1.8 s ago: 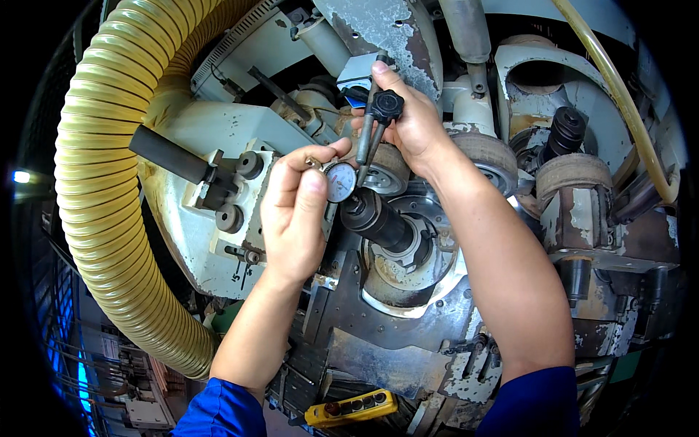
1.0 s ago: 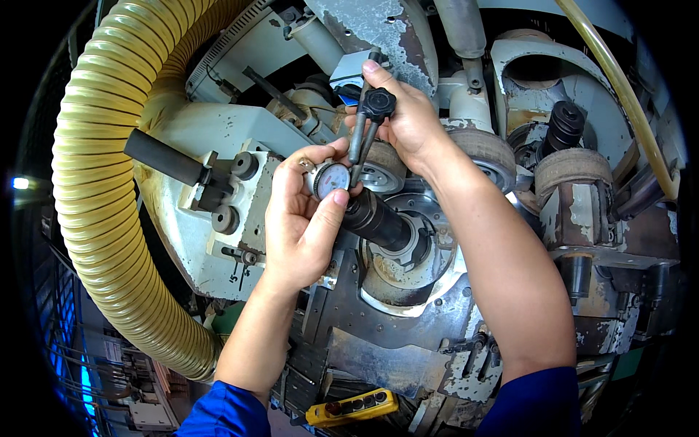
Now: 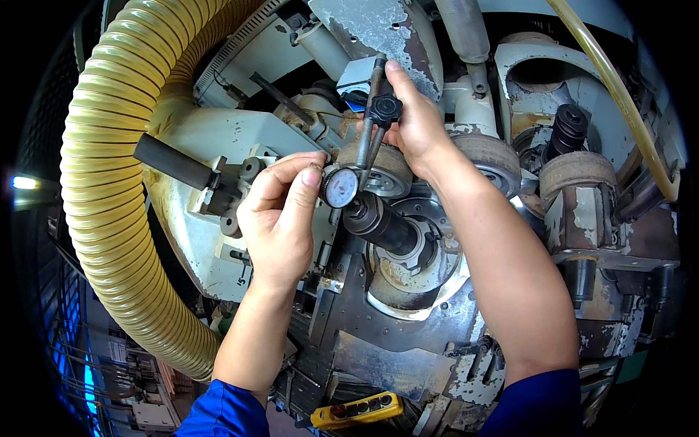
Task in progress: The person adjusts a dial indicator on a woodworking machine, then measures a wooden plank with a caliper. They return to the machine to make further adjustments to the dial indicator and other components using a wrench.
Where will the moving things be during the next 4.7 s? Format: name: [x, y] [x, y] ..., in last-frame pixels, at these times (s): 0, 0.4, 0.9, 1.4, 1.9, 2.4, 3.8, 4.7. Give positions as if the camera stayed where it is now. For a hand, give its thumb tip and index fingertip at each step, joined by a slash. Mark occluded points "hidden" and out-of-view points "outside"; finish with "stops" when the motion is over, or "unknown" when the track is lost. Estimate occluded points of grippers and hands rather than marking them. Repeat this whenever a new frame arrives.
left hand: [310, 172]/[316, 160] [311, 171]/[316, 163] [288, 266]/[283, 235] outside outside outside outside outside
right hand: [393, 61]/[365, 93] [396, 61]/[367, 93] [401, 60]/[369, 93] [492, 307]/[465, 276] outside outside outside outside

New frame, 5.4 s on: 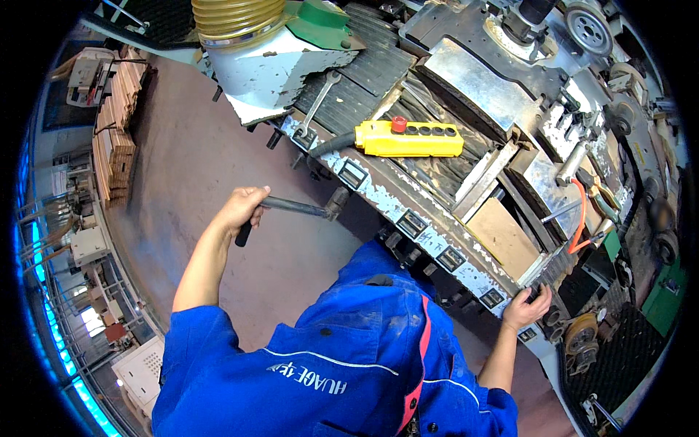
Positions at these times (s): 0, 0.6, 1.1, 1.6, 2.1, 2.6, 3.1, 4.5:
metal crank handle with black grip: [293, 206] [282, 235] [290, 237] [307, 249] [301, 241] [300, 237] [313, 232] [309, 241]
left hand: [268, 187]/[266, 206] [252, 231]/[248, 253] [266, 227]/[261, 248] [311, 258]/[290, 276] [284, 237]/[270, 252] [274, 229]/[267, 246] [288, 231]/[276, 249] [333, 267]/[326, 254]
right hand: [530, 290]/[543, 285] [530, 289]/[542, 284] [529, 287]/[542, 283] [529, 287]/[542, 283] [523, 287]/[538, 284] [520, 288]/[535, 285] [525, 288]/[539, 285] [608, 210]/[622, 213]

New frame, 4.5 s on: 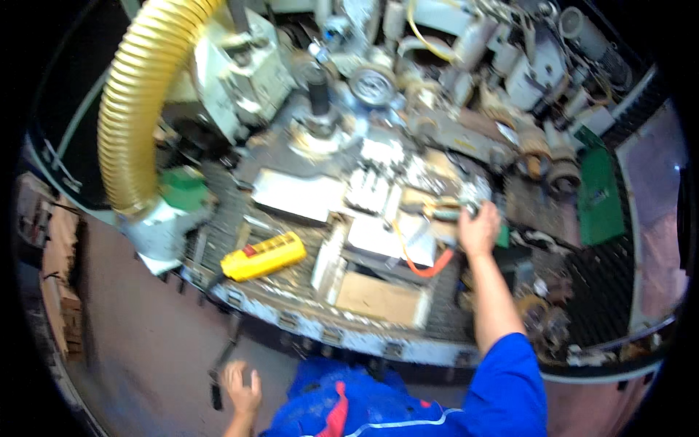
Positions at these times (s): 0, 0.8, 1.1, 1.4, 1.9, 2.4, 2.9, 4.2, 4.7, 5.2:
metal crank handle with black grip: [223, 357] [212, 357] [211, 356] [210, 354] [214, 353] [211, 351] [210, 351] [199, 345] [200, 342] [194, 348]
left hand: [249, 373]/[239, 365] [191, 351]/[199, 353] [184, 353]/[199, 358] [203, 361]/[210, 366] [193, 359]/[187, 361] [182, 352]/[184, 364] [177, 349]/[179, 361] [164, 331]/[163, 343] [167, 332]/[163, 341] [225, 342]/[224, 348]
right hand: [465, 211]/[482, 201] [465, 181]/[483, 167] [467, 181]/[483, 167] [466, 182]/[482, 168] [464, 179]/[480, 167] [465, 179]/[480, 167] [465, 179]/[480, 166] [466, 180]/[481, 167] [466, 178]/[481, 166] [471, 175]/[486, 162]

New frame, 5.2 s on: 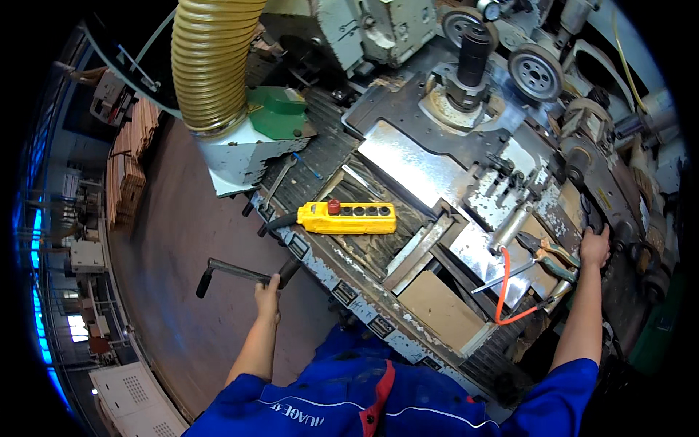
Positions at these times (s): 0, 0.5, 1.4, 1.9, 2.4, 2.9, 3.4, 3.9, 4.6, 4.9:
dial indicator on magnetic stand: [497, 5] [497, 5] [497, 5] [497, 5] [497, 5] [497, 5] [497, 5] [511, 10] [516, 8] [495, 185]
metal crank handle with black grip: [239, 272] [239, 278] [373, 283] [401, 266] [393, 266] [385, 264] stops
left hand: [274, 277]/[270, 281] [268, 268]/[273, 274] [348, 307]/[339, 299] [368, 284]/[363, 274] [362, 274]/[364, 253] [387, 223]/[390, 205] outside/[475, 9] outside/[514, 6] outside/[519, 6] [490, 138]/[492, 151]
right hand: [589, 229]/[607, 223] [592, 228]/[609, 223] [587, 226]/[605, 222] [586, 230]/[603, 225] [585, 231]/[602, 225] [581, 233]/[601, 229] [557, 73]/[575, 85] outside/[539, 5] outside [496, 173]/[538, 155]

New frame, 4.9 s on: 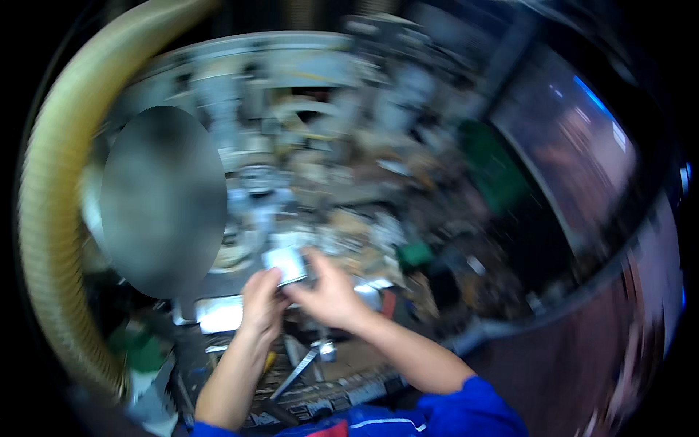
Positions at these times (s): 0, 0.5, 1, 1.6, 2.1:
dial indicator on magnetic stand: [300, 286] [481, 378] [539, 397] [516, 404] [566, 358]
left hand: [277, 264]/[284, 266] [467, 361]/[460, 358] [538, 380]/[525, 383] [512, 399]/[503, 387] [555, 355]/[540, 356]
right hand: [295, 282]/[308, 245] [478, 388]/[483, 359] [537, 399]/[539, 385] [513, 405]/[513, 396] [566, 358]/[563, 350]

